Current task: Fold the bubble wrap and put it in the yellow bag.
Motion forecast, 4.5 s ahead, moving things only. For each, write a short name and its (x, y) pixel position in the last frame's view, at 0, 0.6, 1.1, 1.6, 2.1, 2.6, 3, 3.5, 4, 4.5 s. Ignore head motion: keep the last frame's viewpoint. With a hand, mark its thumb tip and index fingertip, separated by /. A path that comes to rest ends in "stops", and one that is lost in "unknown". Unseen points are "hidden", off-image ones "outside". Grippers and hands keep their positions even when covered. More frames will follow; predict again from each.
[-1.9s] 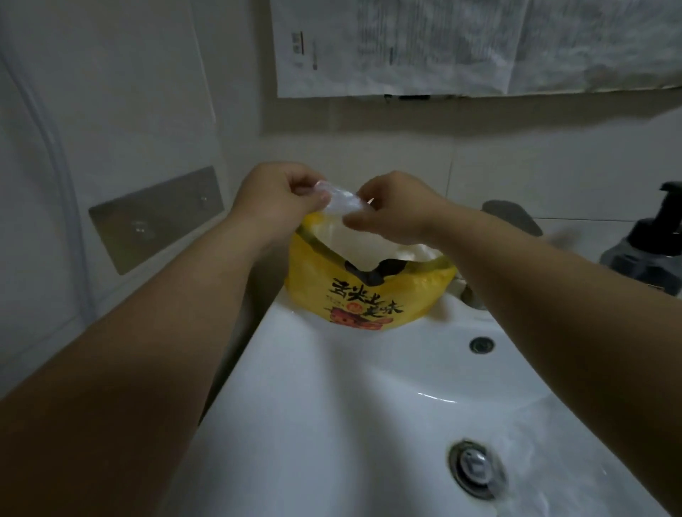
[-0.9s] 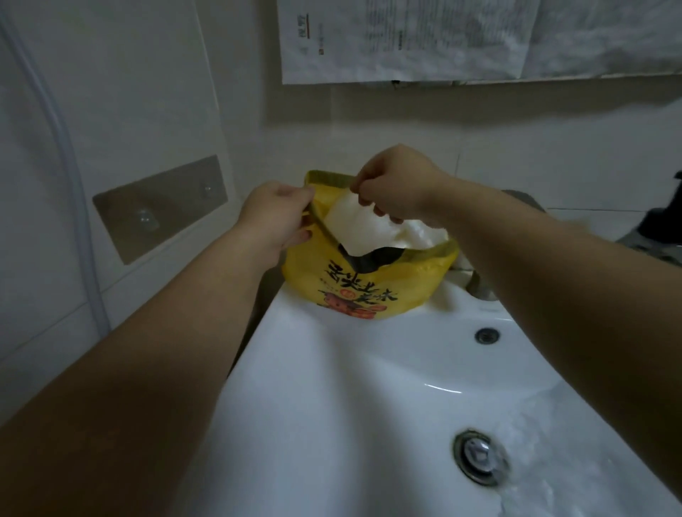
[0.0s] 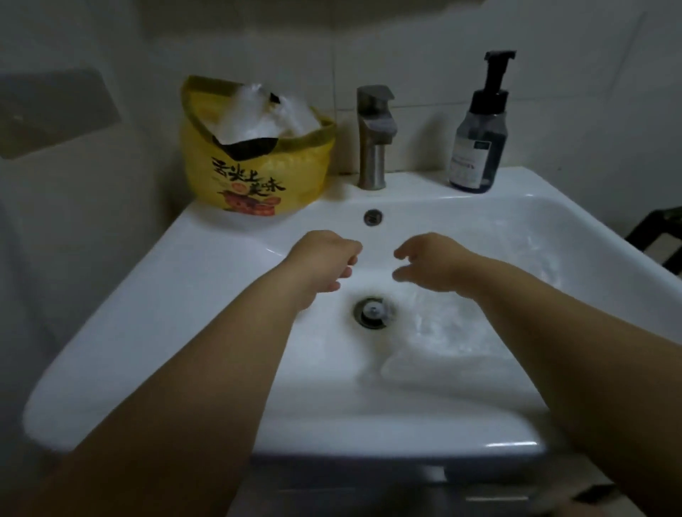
clear bubble wrap: (514, 252) (374, 214) (382, 210) (360, 213) (372, 251) (375, 246) (377, 241) (387, 234) (377, 232) (374, 225)
left hand: (352, 243)/(353, 252) (385, 227)/(348, 217) (340, 216)/(345, 218) (333, 164)/(342, 198) (328, 234)/(340, 246) (328, 193)/(350, 210) (350, 207)/(358, 210) (356, 217)/(351, 213) (368, 195)/(386, 196) (349, 185)/(339, 179)
right hand: (389, 268)/(390, 247) (389, 210)/(383, 225) (409, 203)/(409, 213) (408, 195)/(405, 195) (385, 185)/(363, 222) (373, 210)/(372, 221) (384, 206)/(378, 200) (413, 170)/(382, 183) (385, 168)/(351, 194) (415, 182)/(413, 206)

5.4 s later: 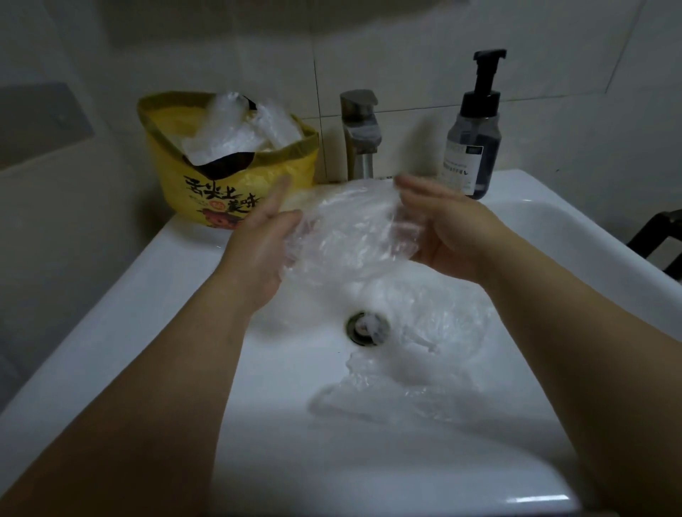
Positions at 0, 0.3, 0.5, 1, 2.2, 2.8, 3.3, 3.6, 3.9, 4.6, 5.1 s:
clear bubble wrap: (350, 232) (347, 258) (350, 249) (347, 261) (318, 248) (349, 257) (351, 265) (343, 230) (353, 230) (355, 249) (346, 231)
left hand: (302, 214)/(295, 178) (321, 256)/(312, 233) (300, 227)/(283, 234) (314, 220)/(315, 217) (303, 232)/(303, 233) (340, 275)/(367, 258) (351, 244)/(354, 240) (327, 219)/(326, 212) (327, 234)/(329, 226) (310, 203)/(340, 242) (341, 249)/(327, 229)
right hand: (392, 199)/(383, 180) (391, 251)/(391, 236) (396, 224)/(403, 230) (390, 290)/(383, 280) (363, 284)/(322, 225) (328, 259)/(349, 258) (333, 269)/(341, 243) (348, 242)/(345, 238) (374, 235)/(372, 222) (374, 198)/(371, 237) (368, 243)/(361, 212)

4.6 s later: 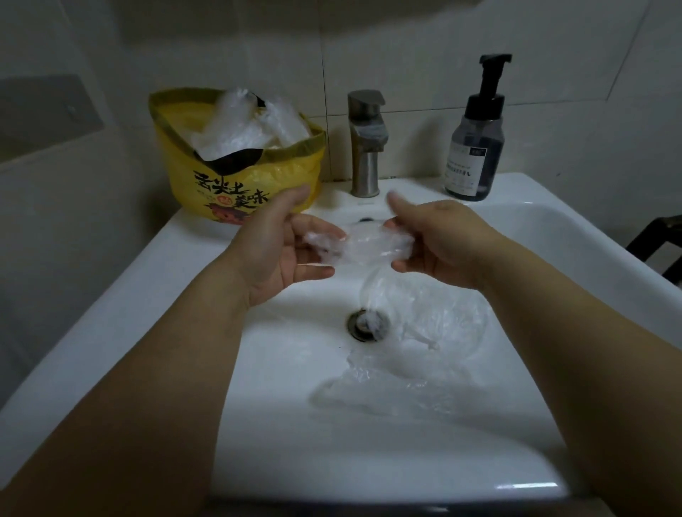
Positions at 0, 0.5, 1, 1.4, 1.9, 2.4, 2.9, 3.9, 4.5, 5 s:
clear bubble wrap: (360, 244) (352, 227) (352, 222) (356, 235) (359, 224) (327, 201) (313, 213) hidden hidden hidden
left hand: (317, 198)/(347, 237) (346, 245)/(334, 225) (334, 219)/(333, 223) (341, 245)/(350, 237) (344, 218)/(351, 219) (367, 201)/(371, 215) (306, 174)/(327, 189) (171, 109)/(166, 121) (171, 124)/(164, 116) (205, 142)/(211, 125)
right hand: (380, 195)/(377, 233) (373, 239)/(367, 209) (374, 220)/(367, 231) (380, 231)/(368, 225) (381, 207)/(371, 223) (355, 219)/(348, 233) (332, 233)/(326, 248) (216, 102)/(213, 117) (226, 97)/(216, 104) (305, 163)/(292, 167)

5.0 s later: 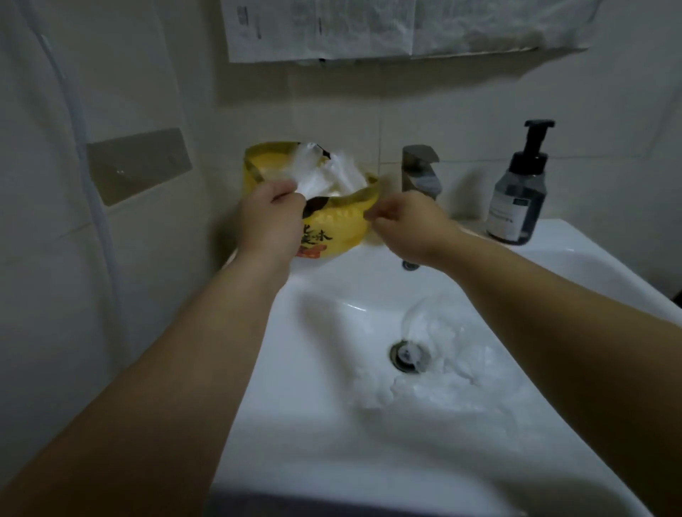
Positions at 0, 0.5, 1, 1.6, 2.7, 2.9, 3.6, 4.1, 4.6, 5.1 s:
clear bubble wrap: (432, 403) (444, 428) (455, 325) (429, 314) (421, 310) (420, 303) (413, 295) (413, 296) (408, 289) (393, 251)
left hand: (295, 196)/(300, 181) (424, 308)/(420, 311) (440, 319)/(429, 319) (416, 286)/(424, 272) (398, 297)/(427, 281) (396, 293)/(395, 303) (375, 254)/(345, 244) (381, 302)/(380, 270) (369, 267)/(364, 264) (349, 210)/(371, 223)
right hand: (376, 216)/(361, 217) (461, 442)/(465, 444) (456, 285)/(450, 296) (433, 265)/(435, 275) (442, 272)/(426, 291) (448, 272)/(446, 280) (472, 277)/(476, 243) (462, 293)/(462, 273) (477, 262)/(472, 271) (445, 297)/(452, 306)

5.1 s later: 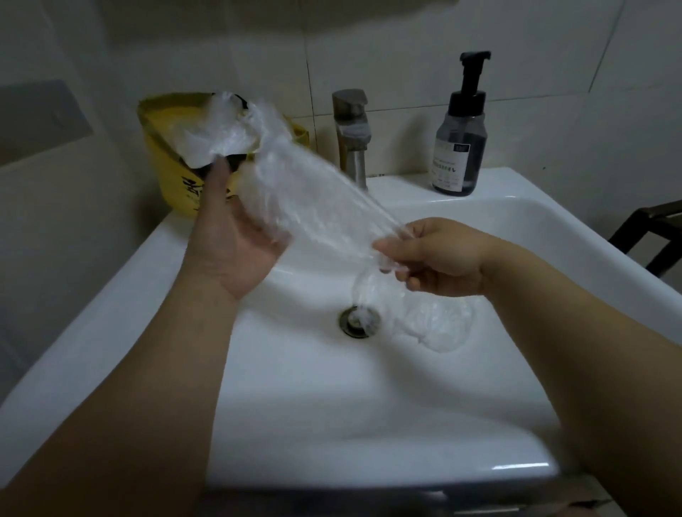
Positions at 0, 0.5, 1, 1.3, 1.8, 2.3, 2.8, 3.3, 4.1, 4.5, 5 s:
clear bubble wrap: (314, 203) (305, 224) (324, 256) (335, 241) (350, 238) (341, 250) (358, 246) (360, 246) (354, 245) (351, 241) (318, 221)
left hand: (245, 155)/(287, 173) (311, 204)/(320, 206) (301, 227)/(304, 226) (328, 252)/(338, 248) (346, 245)/(359, 234) (331, 225)/(338, 224) (344, 250)/(360, 241) (333, 248)/(350, 234) (348, 260)/(353, 232) (338, 237)/(341, 246) (363, 218)/(370, 229)
right hand: (371, 247)/(378, 256) (341, 276)/(348, 289) (349, 283)/(324, 207) (318, 265)/(320, 278) (354, 233)/(358, 247) (343, 226)/(357, 232) (361, 237)/(344, 226) (378, 245)/(381, 237) (364, 259)/(360, 224) (364, 235)/(369, 247) (342, 238)/(341, 263)

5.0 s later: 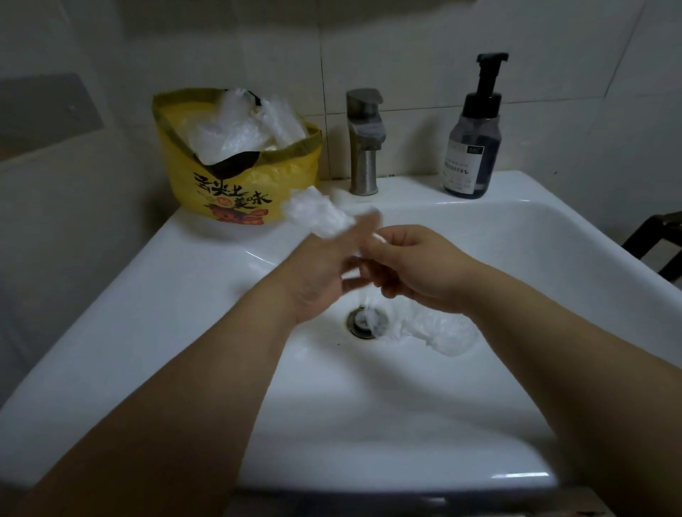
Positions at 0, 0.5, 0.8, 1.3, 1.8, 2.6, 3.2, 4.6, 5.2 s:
clear bubble wrap: (332, 221) (330, 235) (349, 236) (365, 229) (359, 234) (290, 209) (210, 64) hidden hidden
left hand: (380, 219)/(385, 230) (301, 179)/(319, 195) (333, 187)/(348, 219) (340, 234)/(363, 213) (354, 229)/(356, 224) (283, 160)/(297, 191) (159, 80)/(163, 101) (139, 92)/(141, 110) (378, 248)/(380, 255)
right hand: (356, 239)/(354, 263) (348, 251)/(347, 277) (371, 242)/(363, 253) (386, 234)/(372, 224) (375, 246)/(368, 239) (310, 221)/(307, 234) (230, 73)/(228, 75) (249, 99)/(258, 129) (402, 307)/(419, 257)

